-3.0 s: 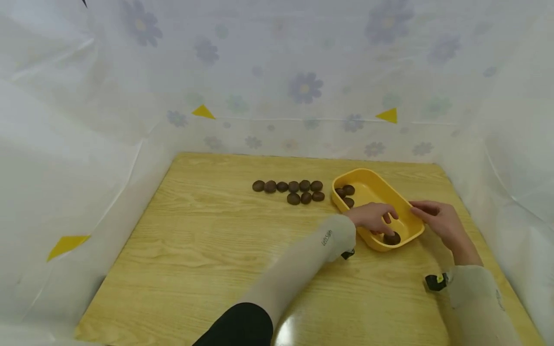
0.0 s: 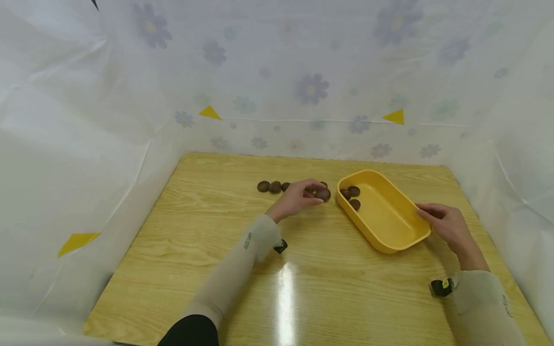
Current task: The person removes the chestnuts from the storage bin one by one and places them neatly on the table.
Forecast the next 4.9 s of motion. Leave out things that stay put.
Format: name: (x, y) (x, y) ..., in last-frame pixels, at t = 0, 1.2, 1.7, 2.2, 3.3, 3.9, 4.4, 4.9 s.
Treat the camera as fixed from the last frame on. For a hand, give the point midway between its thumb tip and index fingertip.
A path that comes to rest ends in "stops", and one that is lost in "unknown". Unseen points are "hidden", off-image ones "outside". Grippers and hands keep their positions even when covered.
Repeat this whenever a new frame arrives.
yellow plastic storage bin: (383, 210) (382, 212) (382, 212) (383, 212) (382, 223) (373, 230) (363, 234) (364, 233)
brown chestnut: (323, 194) (285, 197) (285, 199) (285, 198) hidden (285, 198) stops
brown chestnut: (354, 191) (354, 191) (354, 191) (354, 191) (354, 191) (354, 191) (354, 191) (379, 215)
left hand: (327, 194) (290, 197) (289, 198) (287, 197) (304, 194) (327, 198) (355, 206) (386, 216)
right hand: (419, 209) (419, 210) (419, 210) (419, 210) (409, 205) (406, 202) (405, 210) (405, 213)

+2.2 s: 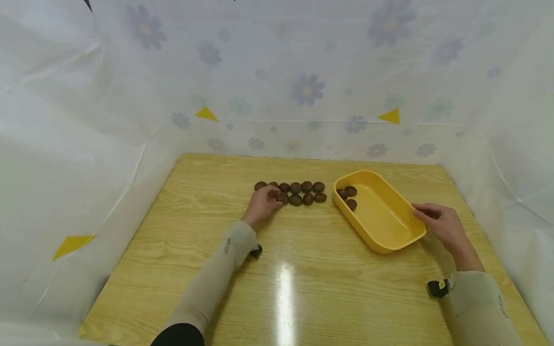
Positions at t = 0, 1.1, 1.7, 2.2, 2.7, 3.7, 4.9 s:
yellow plastic storage bin: (379, 211) (378, 222) (370, 230) (360, 233) stops
brown chestnut: (351, 191) (351, 191) (351, 191) (351, 191) (375, 214) hidden (384, 226)
left hand: (284, 197) (301, 194) (324, 198) (352, 206) (382, 216) unknown
right hand: (415, 209) (405, 204) (403, 202) (401, 209) stops

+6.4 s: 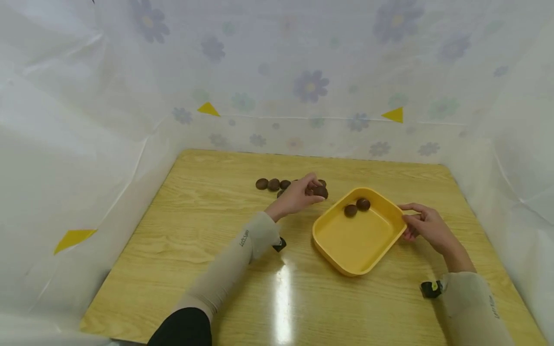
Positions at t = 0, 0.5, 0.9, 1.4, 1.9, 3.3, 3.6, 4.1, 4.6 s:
brown chestnut: (320, 193) (282, 185) (273, 186) (269, 192) stops
left hand: (324, 195) (287, 187) (278, 189) (275, 192) (274, 195) (274, 193) (290, 186) (362, 206) (377, 205)

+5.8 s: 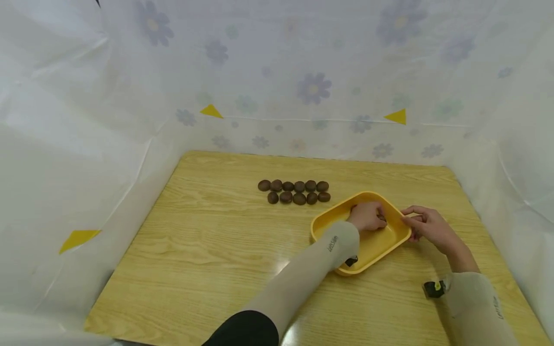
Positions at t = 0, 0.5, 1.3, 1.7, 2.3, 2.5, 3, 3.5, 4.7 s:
brown chestnut: (381, 218) (380, 220) (378, 213) (358, 205) (308, 193) (289, 190) (262, 187) (251, 187) (257, 195)
left hand: (388, 221) (387, 222) (386, 214) (367, 205) (317, 193) (300, 191) (269, 186) (258, 185) (263, 193)

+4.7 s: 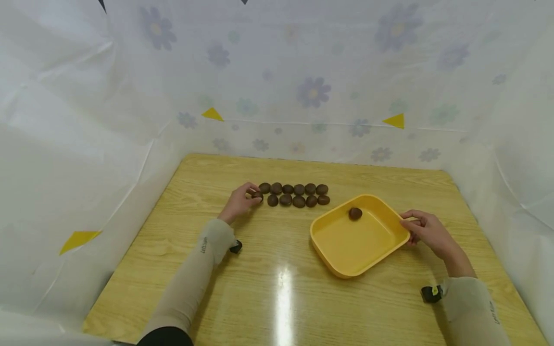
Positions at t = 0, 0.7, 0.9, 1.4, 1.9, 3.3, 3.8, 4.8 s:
brown chestnut: (355, 213) (355, 213) (355, 213) (355, 213) (355, 213) (358, 213) (363, 213) (379, 222)
left hand: (263, 195) (266, 196) (265, 196) (264, 195) (263, 191) (368, 217) (374, 216) (383, 221)

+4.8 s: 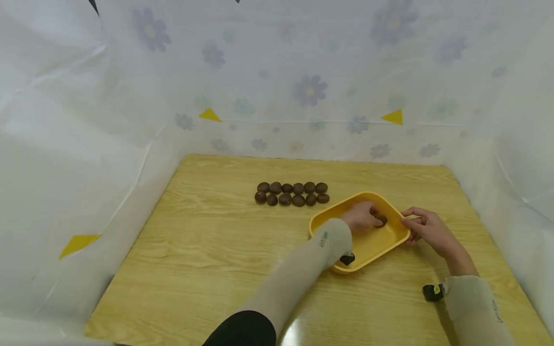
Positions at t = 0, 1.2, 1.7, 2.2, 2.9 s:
brown chestnut: (380, 220) (383, 212) (368, 202) (346, 195) (286, 186)
left hand: (384, 218) (387, 212) (373, 203) (350, 195) (296, 186)

